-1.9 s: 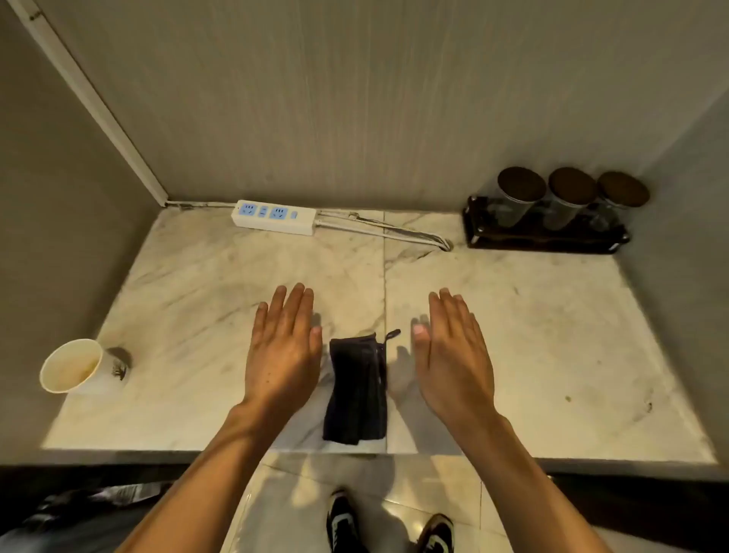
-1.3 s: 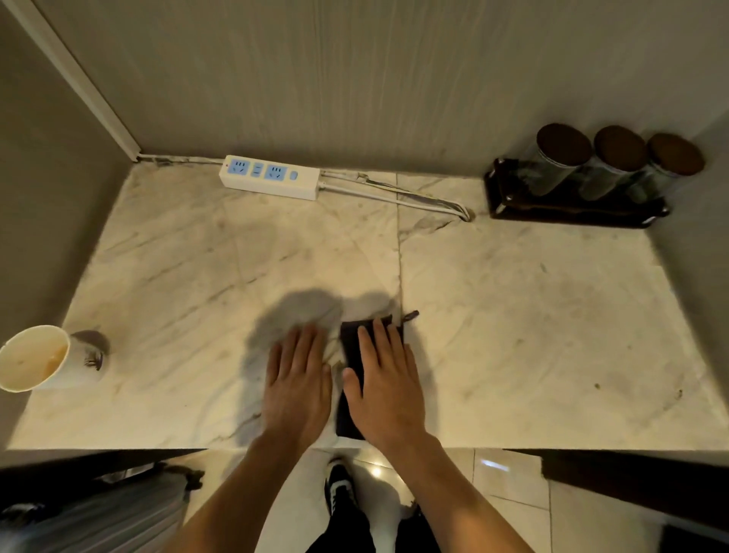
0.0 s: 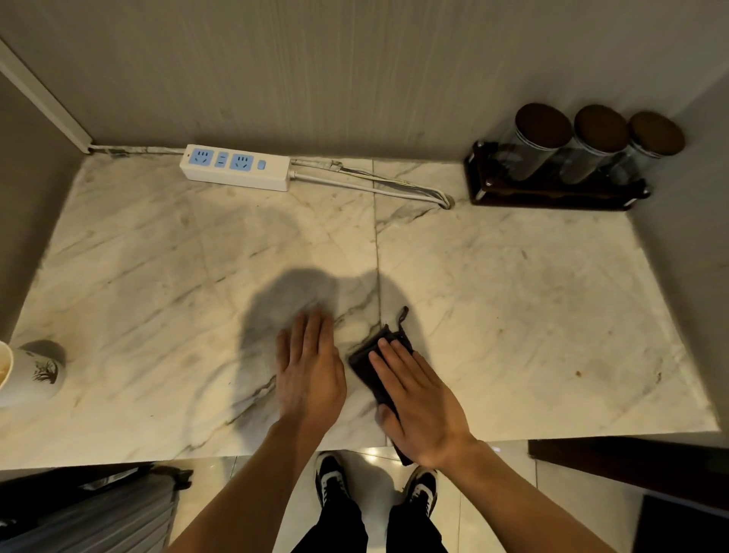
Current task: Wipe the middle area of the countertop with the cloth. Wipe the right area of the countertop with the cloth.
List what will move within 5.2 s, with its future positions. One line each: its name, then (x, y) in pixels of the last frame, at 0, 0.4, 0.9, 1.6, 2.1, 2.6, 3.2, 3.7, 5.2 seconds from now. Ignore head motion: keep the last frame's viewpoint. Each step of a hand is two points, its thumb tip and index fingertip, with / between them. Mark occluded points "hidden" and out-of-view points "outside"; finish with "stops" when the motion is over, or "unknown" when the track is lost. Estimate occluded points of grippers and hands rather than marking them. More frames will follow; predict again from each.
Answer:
dark folded cloth: (376, 382) (382, 369) (388, 335) (385, 270) (393, 241) (410, 241) (427, 289) (436, 349) (458, 325)
left hand: (329, 349)/(323, 316) (339, 337)/(326, 307) (341, 338)/(326, 309) (343, 337)/(328, 309) (342, 338)/(328, 308) (342, 337)/(328, 307) (342, 338)/(327, 304) (344, 338)/(329, 305) (402, 328)/(384, 302)
right hand: (383, 401)/(378, 351) (394, 387)/(380, 339) (395, 351)/(381, 307) (387, 281)/(381, 239) (390, 247)/(399, 211) (406, 246)/(433, 220) (415, 295)/(451, 270) (421, 355)/(459, 327) (459, 338)/(444, 294)

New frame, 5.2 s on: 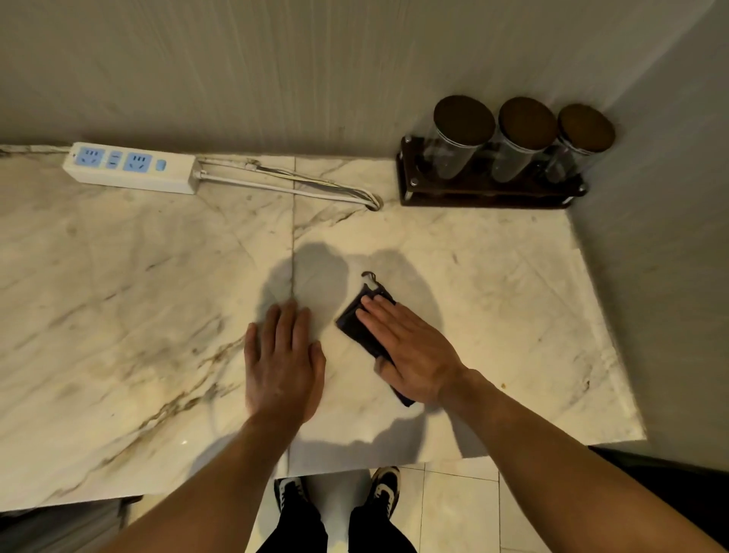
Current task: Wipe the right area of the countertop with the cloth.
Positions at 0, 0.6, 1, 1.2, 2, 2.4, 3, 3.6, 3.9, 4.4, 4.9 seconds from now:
dark folded cloth: (371, 341) (375, 291) (386, 250) (395, 244) (419, 279) (422, 322) (423, 380) (448, 412) (451, 390) (449, 333) (449, 276)
left hand: (314, 344)/(299, 315) (314, 343)/(299, 314) (313, 345)/(299, 316) (313, 346)/(299, 317) (313, 344)/(298, 315) (315, 344)/(301, 312) (320, 348)/(308, 317) (397, 353)/(378, 322) stops
right hand: (378, 353)/(363, 305) (377, 297)/(367, 254) (382, 255)/(393, 216) (390, 248)/(411, 214) (410, 287)/(445, 261) (414, 335)/(450, 307) (419, 392)/(444, 353) (454, 423)/(439, 371) (458, 398)/(438, 352) (457, 339)/(439, 298) (452, 283)/(444, 243)

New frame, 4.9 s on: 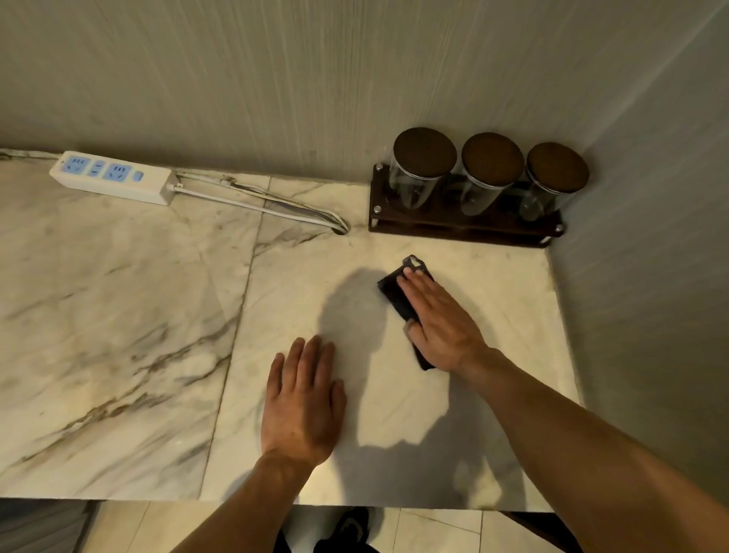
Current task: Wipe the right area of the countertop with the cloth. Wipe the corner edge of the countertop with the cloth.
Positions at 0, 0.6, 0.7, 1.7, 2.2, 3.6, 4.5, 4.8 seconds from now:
dark folded cloth: (406, 308) (431, 270) (434, 269) (449, 362) (442, 428) (467, 325) (507, 279) (516, 294)
left hand: (336, 381)/(326, 347) (335, 381)/(325, 350) (335, 382)/(325, 349) (340, 382)/(327, 345) (346, 385)/(341, 355) (406, 381)/(391, 344) stops
right hand: (409, 315)/(404, 274) (427, 275)/(451, 244) (431, 275)/(458, 247) (439, 376)/(478, 351) (437, 442)/(463, 392) (471, 335)/(466, 289) (501, 285)/(534, 260) (508, 294)/(548, 278)

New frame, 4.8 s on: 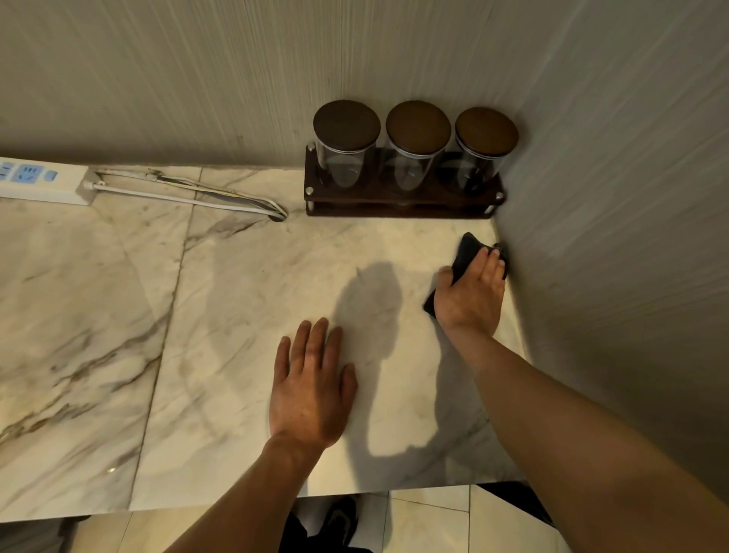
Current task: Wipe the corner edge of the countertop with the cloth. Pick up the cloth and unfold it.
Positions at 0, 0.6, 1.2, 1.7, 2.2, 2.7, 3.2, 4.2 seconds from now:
dark folded cloth: (460, 267) (473, 312) (492, 392) (505, 455) outside outside (202, 525) (87, 444)
left hand: (347, 364)/(331, 332) (349, 363)/(333, 330) (349, 365)/(336, 330) (354, 426)/(351, 378) (357, 510)/(364, 477) outside (151, 494)/(174, 474) (33, 493)/(33, 501)
right hand: (452, 268)/(491, 247) (466, 322)/(508, 298) (482, 404)/(529, 383) (488, 474)/(539, 460) outside outside (257, 509)/(238, 494) (98, 372)/(105, 355)

